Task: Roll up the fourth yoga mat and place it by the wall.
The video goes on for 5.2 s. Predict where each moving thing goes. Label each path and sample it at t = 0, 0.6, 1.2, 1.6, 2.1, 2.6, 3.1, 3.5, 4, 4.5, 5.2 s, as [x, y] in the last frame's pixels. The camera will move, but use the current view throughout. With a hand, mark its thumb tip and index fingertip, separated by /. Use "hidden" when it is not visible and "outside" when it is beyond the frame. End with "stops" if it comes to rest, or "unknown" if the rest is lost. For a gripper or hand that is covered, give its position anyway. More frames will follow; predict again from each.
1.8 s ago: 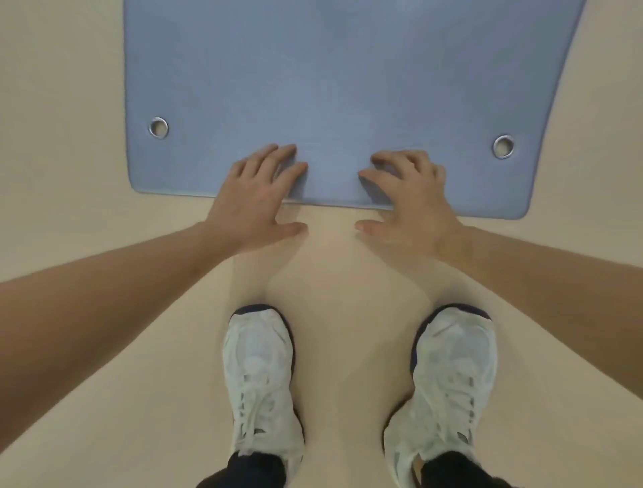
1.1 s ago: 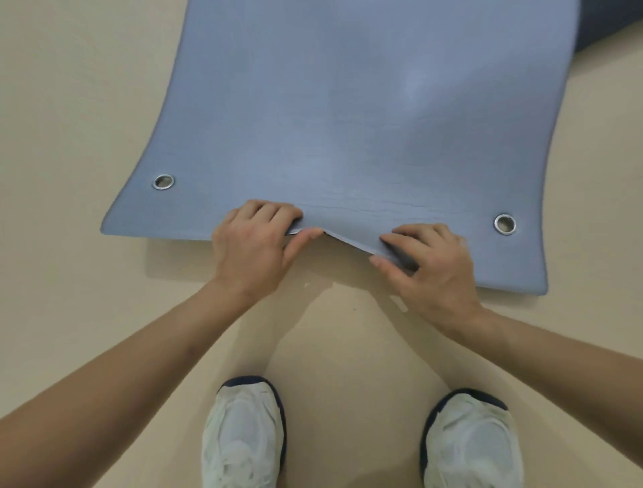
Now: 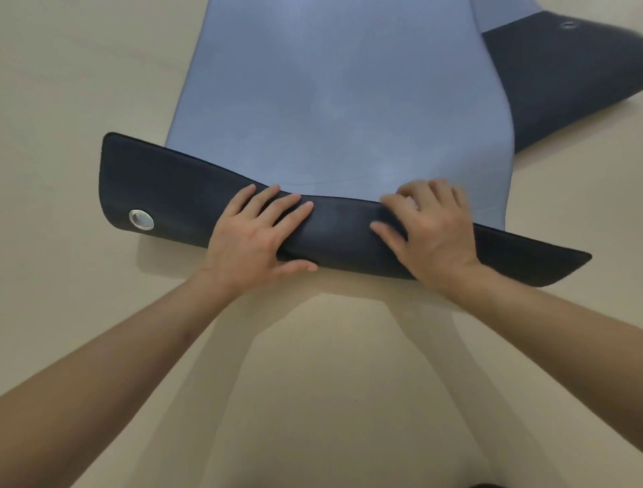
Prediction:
blue and black yoga mat: [342, 151] [338, 150] [362, 274] [362, 291] [352, 268] [349, 251] [350, 205] [350, 161] [354, 136] [352, 135] [350, 161]
left hand: [314, 255]/[299, 199] [316, 247]/[274, 221] [368, 413]/[295, 398] [342, 409]/[320, 368] [348, 369]/[325, 308] [345, 325]/[327, 282] [345, 322]/[326, 261] [357, 261]/[326, 216] [340, 181]/[329, 163] [345, 239]/[319, 162] [357, 261]/[324, 221]
right hand: [380, 215]/[395, 199] [354, 253]/[379, 221] [423, 418]/[440, 386] [394, 374]/[428, 363] [385, 319]/[410, 284] [385, 364]/[403, 295] [384, 286]/[384, 249] [391, 241]/[411, 203] [396, 236]/[413, 179] [388, 205]/[403, 155] [386, 253]/[405, 218]

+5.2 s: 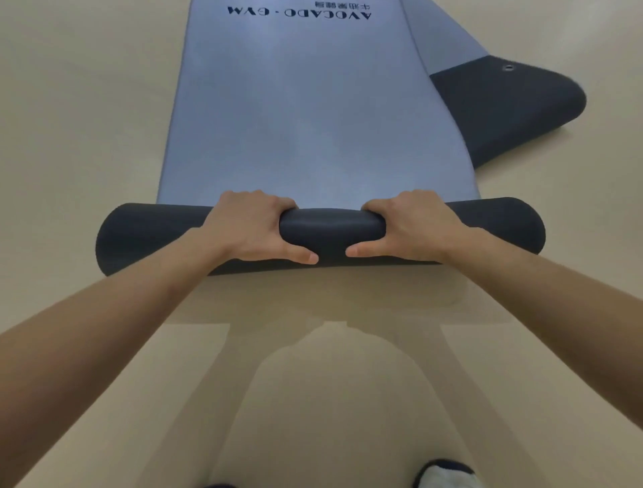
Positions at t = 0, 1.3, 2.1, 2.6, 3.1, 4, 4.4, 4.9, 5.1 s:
blue and black yoga mat: [316, 171] [292, 312] [287, 257] [285, 226] [299, 204] [306, 163] [304, 153] [297, 281] [293, 352]
left hand: [320, 253]/[295, 223] [325, 366]/[301, 322] [308, 339]/[290, 288] [314, 256]/[298, 231] [301, 265]/[289, 212] [299, 225]/[289, 158] [300, 203]/[292, 147] [310, 367]/[296, 295] [327, 467]/[305, 380]
right hand: [346, 247]/[366, 220] [346, 373]/[361, 322] [337, 306]/[340, 266] [337, 300]/[361, 244] [332, 223]/[343, 188] [327, 220]/[347, 160] [329, 196]/[339, 153] [353, 357]/[353, 299] [379, 441]/[366, 379]

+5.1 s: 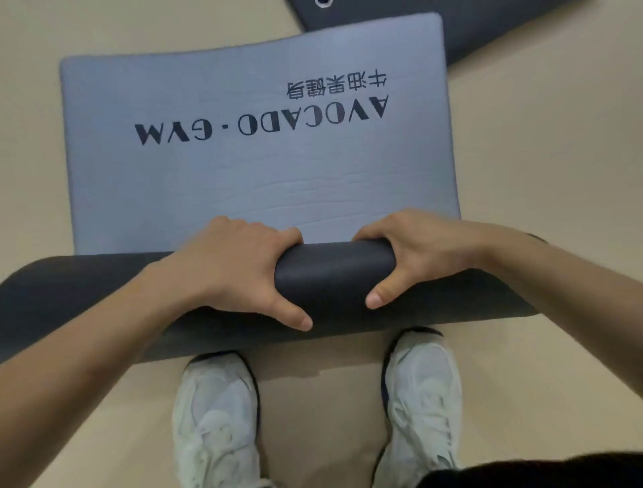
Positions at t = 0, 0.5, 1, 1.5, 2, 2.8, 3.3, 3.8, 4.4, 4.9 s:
blue and black yoga mat: [281, 231] [277, 248] [271, 240] [280, 200] [291, 163] [278, 95] [316, 30] [301, 38] [305, 49] hidden
left hand: [317, 322]/[294, 260] [341, 308]/[302, 246] [328, 204]/[311, 209] [316, 240]/[305, 194] [318, 159]/[302, 116] [322, 132]/[318, 55] [287, 72]/[281, 17] [353, 152]/[282, 84] [359, 146]/[281, 97] unknown
right hand: [364, 304]/[353, 259] [365, 290]/[349, 263] [344, 271]/[350, 219] [337, 205]/[338, 169] [385, 148]/[401, 109] [438, 72]/[462, 48] [401, 117]/[405, 117] [391, 121]/[397, 134] [383, 156]/[381, 127] unknown

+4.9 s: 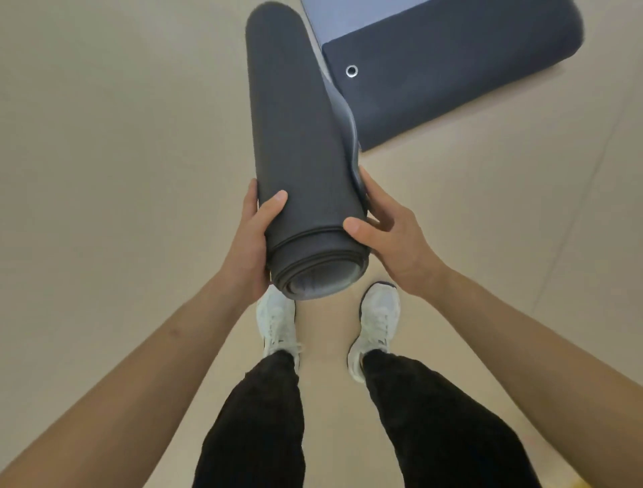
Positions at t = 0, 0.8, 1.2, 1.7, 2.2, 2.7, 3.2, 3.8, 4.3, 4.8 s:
blue and black yoga mat: [301, 156] [308, 252] [296, 271] [166, 286] outside outside outside outside outside outside
left hand: [292, 196]/[281, 181] [226, 342]/[193, 293] [172, 382]/[136, 342] unknown
right hand: [333, 224]/[352, 180] [322, 307]/[358, 217] [244, 369]/[266, 274] unknown

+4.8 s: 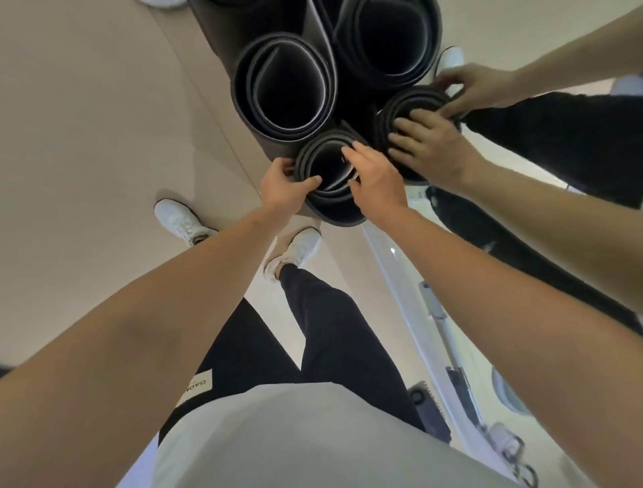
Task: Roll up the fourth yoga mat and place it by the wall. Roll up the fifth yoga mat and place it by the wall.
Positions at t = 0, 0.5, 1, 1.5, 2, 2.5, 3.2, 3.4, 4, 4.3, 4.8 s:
blue and black yoga mat: [333, 178] [337, 207] [343, 200] [343, 200] [343, 200] hidden hidden hidden hidden hidden hidden
blue and black yoga mat: [141, 470] [141, 470] [141, 470] [141, 470] [141, 470] [141, 470] [141, 470] [141, 470] [141, 470] [91, 394] [93, 397]
left hand: [321, 179]/[298, 168] [301, 208]/[295, 198] [254, 235]/[261, 237] [75, 444]/[67, 466] outside outside outside outside outside [9, 446]/[42, 435] outside/[19, 444]
right hand: [358, 181]/[349, 147] [346, 237]/[356, 208] [291, 305]/[309, 291] [40, 486]/[68, 478] outside outside outside outside outside outside/[17, 450] outside/[9, 463]

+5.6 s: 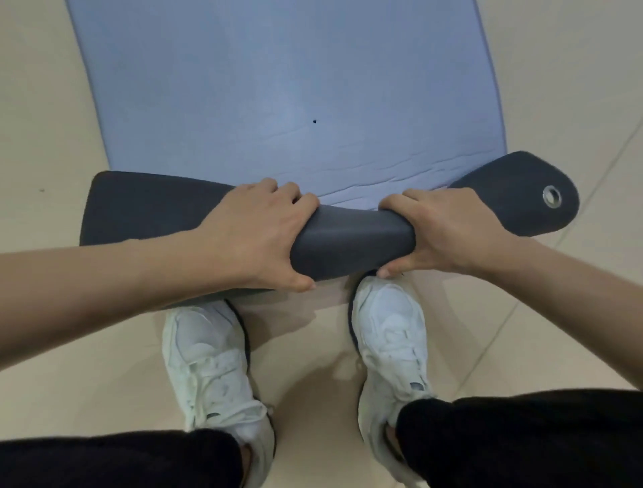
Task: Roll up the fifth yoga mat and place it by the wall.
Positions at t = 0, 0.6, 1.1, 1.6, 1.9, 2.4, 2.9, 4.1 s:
blue and black yoga mat: [311, 161] [300, 166] [299, 160] [292, 156] [284, 143] [274, 101] [260, 43] outside
left hand: [318, 279]/[308, 209] [289, 251]/[269, 239] [283, 271]/[282, 179] [273, 248]/[270, 193] [266, 221]/[249, 156] [286, 195]/[265, 120] [260, 78]/[238, 59] outside
right hand: [375, 276]/[386, 218] [322, 227]/[358, 223] [320, 202]/[359, 199] [331, 232]/[362, 181] [321, 191]/[351, 159] [314, 115]/[336, 97] [331, 89]/[354, 69] [290, 23]/outside

